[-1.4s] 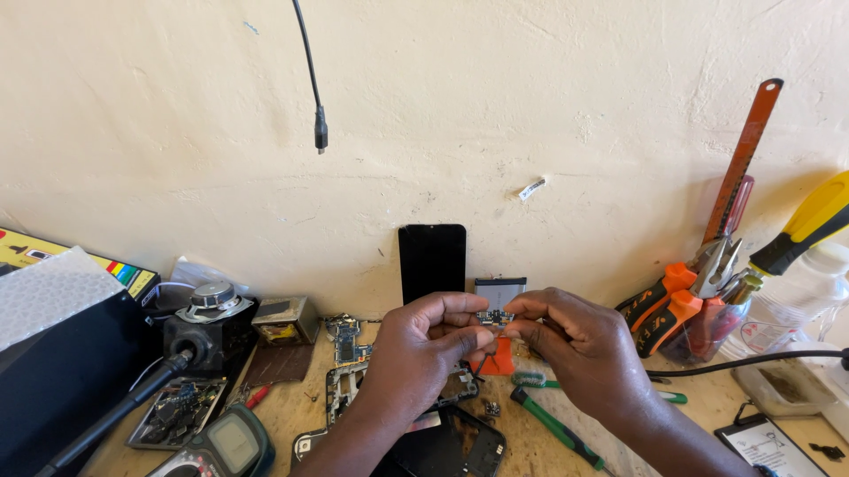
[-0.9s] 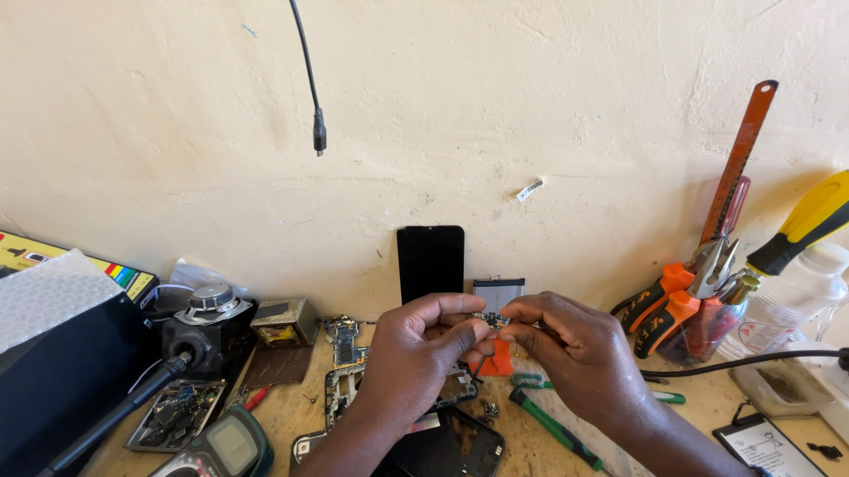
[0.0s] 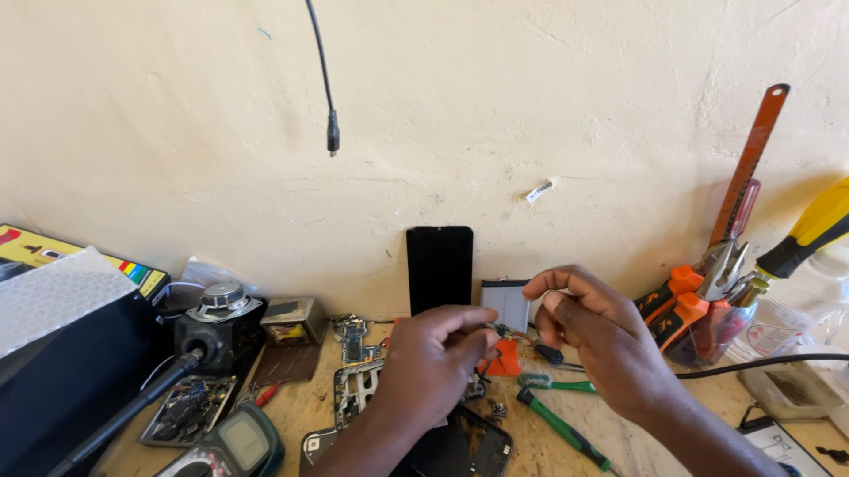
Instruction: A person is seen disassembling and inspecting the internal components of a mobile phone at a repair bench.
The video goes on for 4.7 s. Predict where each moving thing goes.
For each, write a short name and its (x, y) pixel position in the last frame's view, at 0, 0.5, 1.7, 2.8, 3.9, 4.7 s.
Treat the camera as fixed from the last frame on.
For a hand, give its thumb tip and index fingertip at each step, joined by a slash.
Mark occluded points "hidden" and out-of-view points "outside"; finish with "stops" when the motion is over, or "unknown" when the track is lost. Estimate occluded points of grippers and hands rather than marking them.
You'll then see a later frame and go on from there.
small phone circuit board: (500, 330) hidden (536, 320) (502, 327) (503, 331) (513, 357)
left hand: (492, 332)/(496, 313) (576, 357)/(586, 352) (520, 318)/(531, 305) (484, 330)/(497, 310) (470, 333)/(488, 321) (414, 269)/(424, 268)
right hand: (553, 294)/(526, 298) (429, 261)/(432, 267) (561, 325)/(552, 305) (512, 340)/(502, 318) (510, 345)/(506, 326) (528, 348)/(508, 344)

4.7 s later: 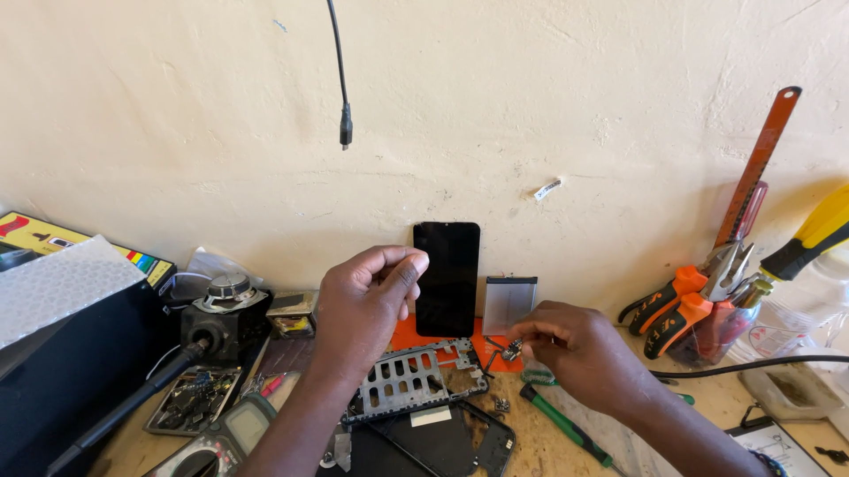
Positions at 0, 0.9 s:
small phone circuit board: (512, 350) (502, 373)
left hand: (418, 262)/(428, 261) (448, 315)/(447, 321)

